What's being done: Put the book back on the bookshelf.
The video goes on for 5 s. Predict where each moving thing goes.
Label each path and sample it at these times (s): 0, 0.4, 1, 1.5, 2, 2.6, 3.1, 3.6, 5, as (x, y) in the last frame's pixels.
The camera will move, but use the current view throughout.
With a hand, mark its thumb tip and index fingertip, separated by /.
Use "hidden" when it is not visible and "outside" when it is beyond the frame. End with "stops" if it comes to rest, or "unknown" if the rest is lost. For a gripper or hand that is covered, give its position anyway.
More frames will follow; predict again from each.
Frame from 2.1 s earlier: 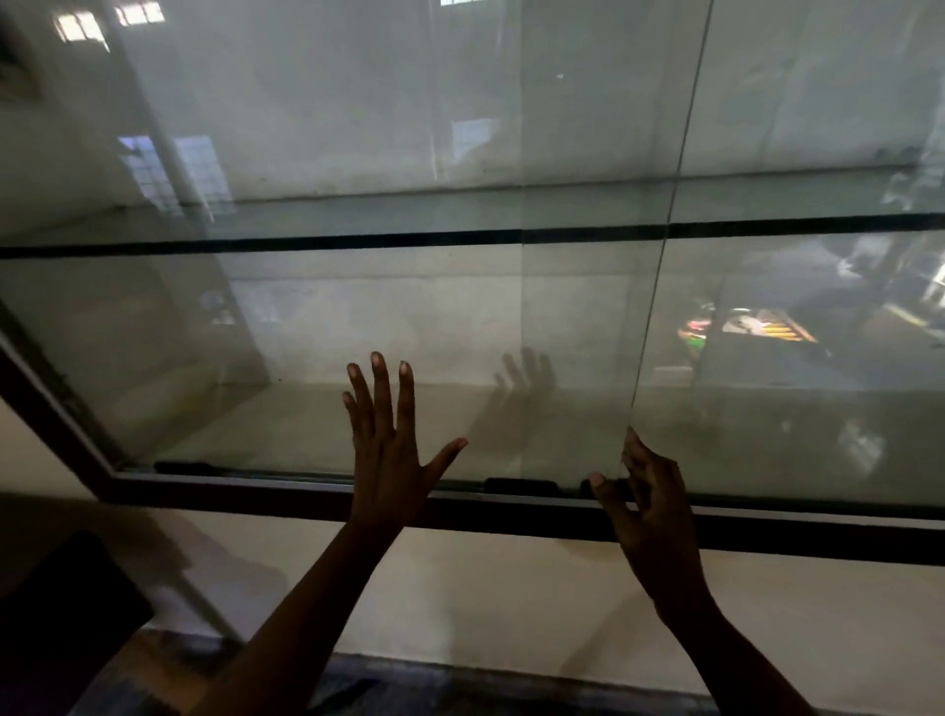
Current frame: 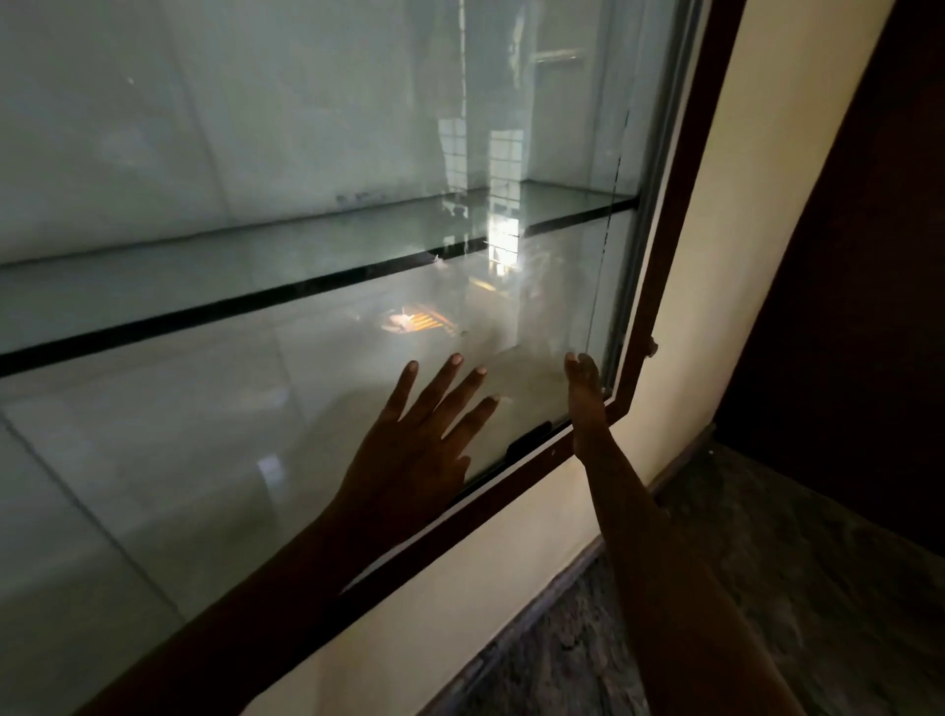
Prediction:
sliding glass cabinet door: (354, 281) (225, 316) outside outside outside outside stops
left hand: (462, 458)/(481, 394) (303, 614)/(254, 526) (191, 658)/(78, 597) (190, 660)/(79, 599) (178, 658)/(84, 597) outside unknown
right hand: (562, 359)/(574, 358) (485, 414)/(498, 399) (319, 545)/(350, 475) (174, 642)/(223, 541) (130, 679)/(160, 582) outside unknown

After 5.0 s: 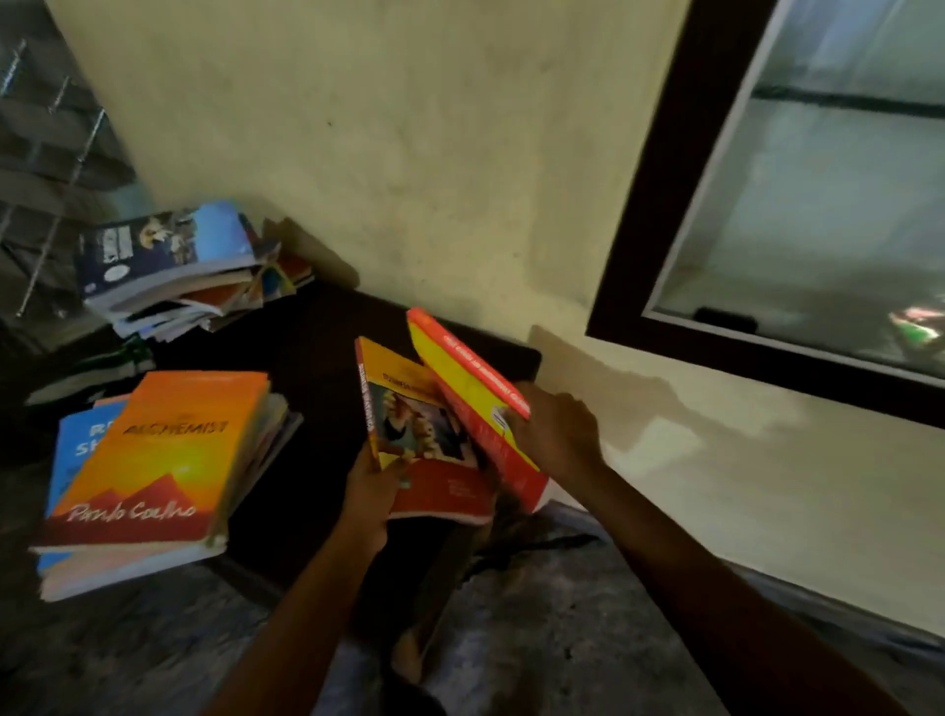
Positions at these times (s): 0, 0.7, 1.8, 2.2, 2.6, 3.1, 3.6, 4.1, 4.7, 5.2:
red and yellow linear algebra book: (475, 406) outside hidden outside outside outside hidden hidden hidden hidden
Business Statistics book: (418, 435) outside outside outside outside outside outside hidden hidden hidden
left hand: (414, 461)/(407, 442) outside outside outside outside outside outside outside outside outside
right hand: (512, 404)/(521, 380) outside unknown

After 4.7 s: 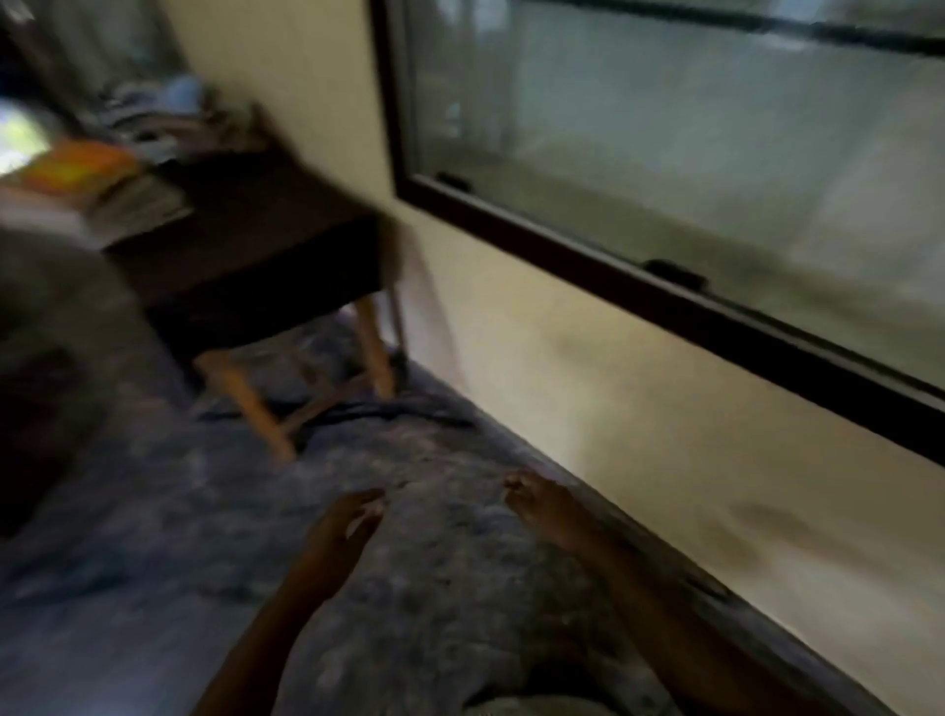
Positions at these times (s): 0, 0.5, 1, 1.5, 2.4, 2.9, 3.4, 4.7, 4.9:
Engineering Mechanics book: (155, 100) (155, 100) (155, 100) (155, 100) (159, 127) (151, 138) (154, 137) (68, 53) outside
Discrete Mathematics and Managerial Economics books: hidden hidden hidden hidden hidden (95, 96) (95, 99) (9, 10) outside
left hand: (376, 518)/(382, 494) outside outside outside (38, 82)/(48, 78) (86, 89)/(104, 84) (82, 91)/(97, 98) outside outside
right hand: (506, 488)/(498, 483) (158, 640)/(159, 645) (135, 462)/(148, 474) outside (61, 103)/(92, 100) (71, 92)/(100, 94) (78, 107)/(99, 86) outside outside

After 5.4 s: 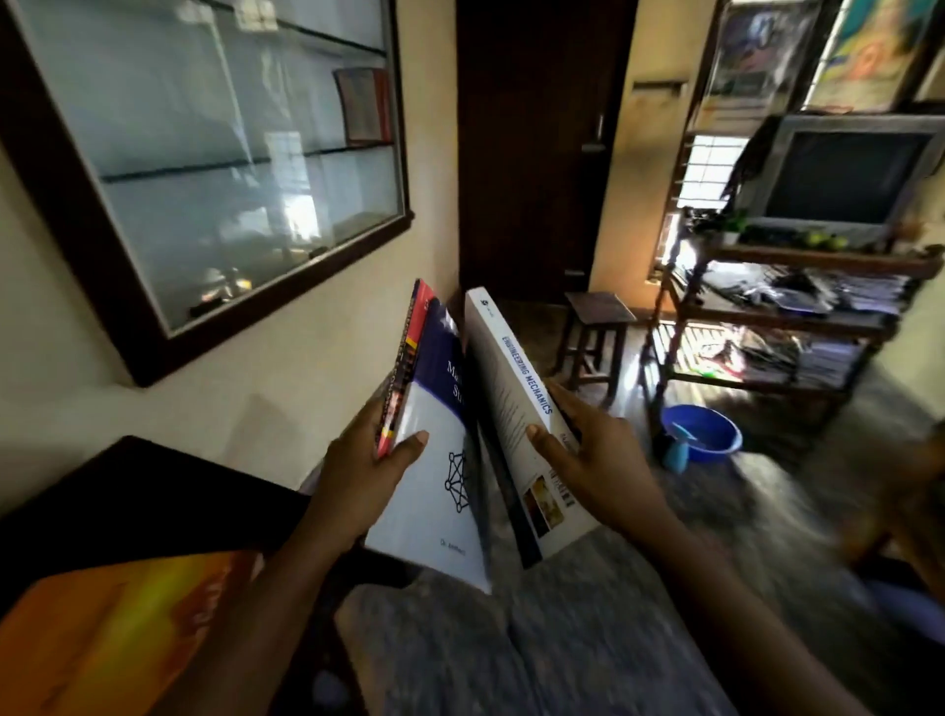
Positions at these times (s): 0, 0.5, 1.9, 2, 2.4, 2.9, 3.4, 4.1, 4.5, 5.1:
Engineering Mechanics book: (524, 428) (604, 464) (440, 179) (432, 161) (407, 115) (386, 123) (385, 118) (394, 116) stops
Discrete Mathematics and Managerial Economics books: (433, 440) (529, 449) (409, 179) (405, 157) (387, 109) (374, 106) (377, 112) (387, 116) stops
left hand: (427, 434)/(417, 408) (524, 435)/(505, 424) (407, 179)/(397, 176) (404, 160)/(394, 157) (392, 118)/(381, 113) (380, 124)/(369, 118) (385, 130)/(374, 119) (398, 127)/(387, 119) (389, 147)/(380, 135) (396, 151)/(384, 137)
right hand: (532, 425)/(535, 371) (605, 454)/(605, 435) (450, 178)/(450, 169) (442, 164)/(445, 154) (419, 123)/(422, 113) (392, 132)/(398, 120) (391, 133)/(398, 120) (394, 138)/(398, 125) (387, 129)/(384, 122) (397, 122)/(395, 113)

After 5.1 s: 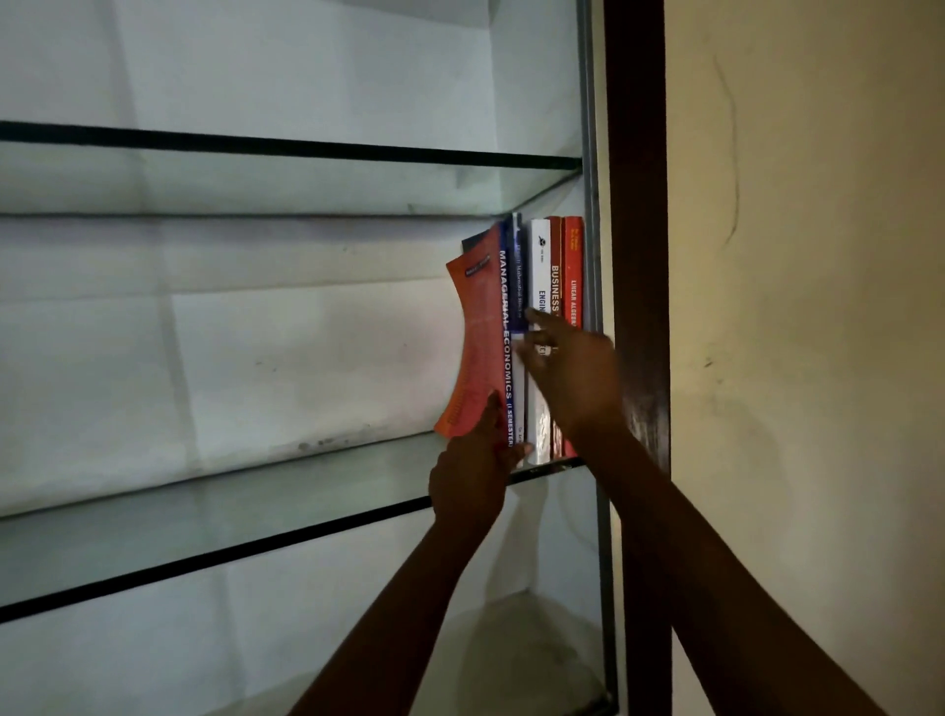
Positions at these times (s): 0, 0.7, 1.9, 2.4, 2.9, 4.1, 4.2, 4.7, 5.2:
left hand: (525, 441)/(495, 387) (534, 327)/(510, 303) unknown
right hand: (526, 341)/(533, 308) (513, 380)/(553, 331) unknown

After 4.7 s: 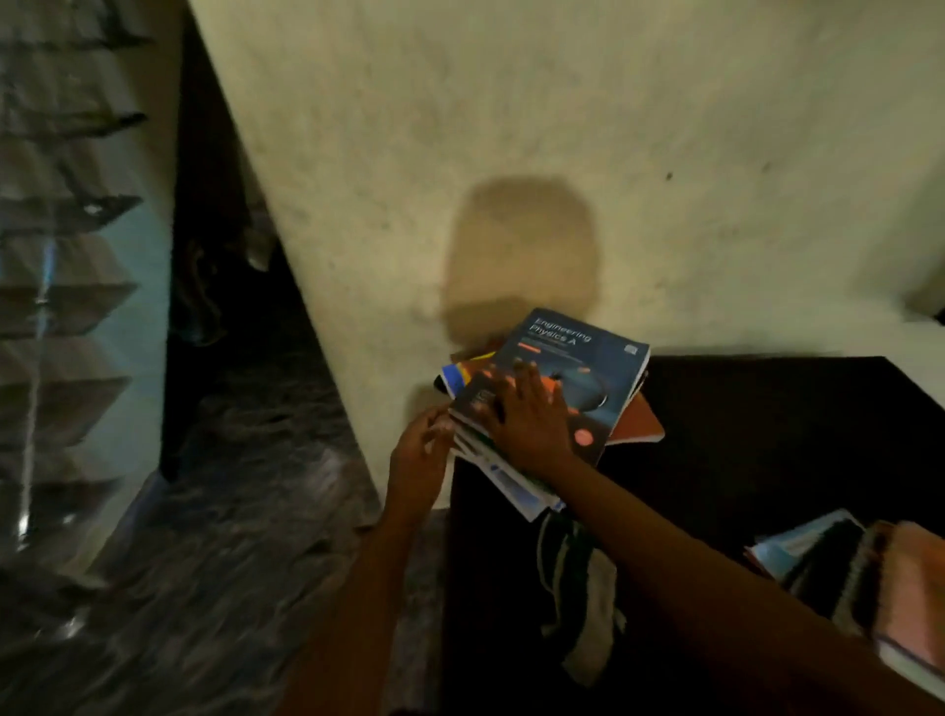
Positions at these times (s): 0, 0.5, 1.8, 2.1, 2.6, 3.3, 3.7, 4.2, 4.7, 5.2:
Engineering Physics book: (554, 387) (571, 408) outside outside outside outside outside outside outside outside
green System Software book: hidden (474, 401) outside hidden outside outside outside outside outside outside
left hand: (446, 429)/(446, 412) (455, 390)/(462, 404) outside unknown
right hand: (474, 399)/(492, 368) (515, 418)/(522, 393) outside unknown

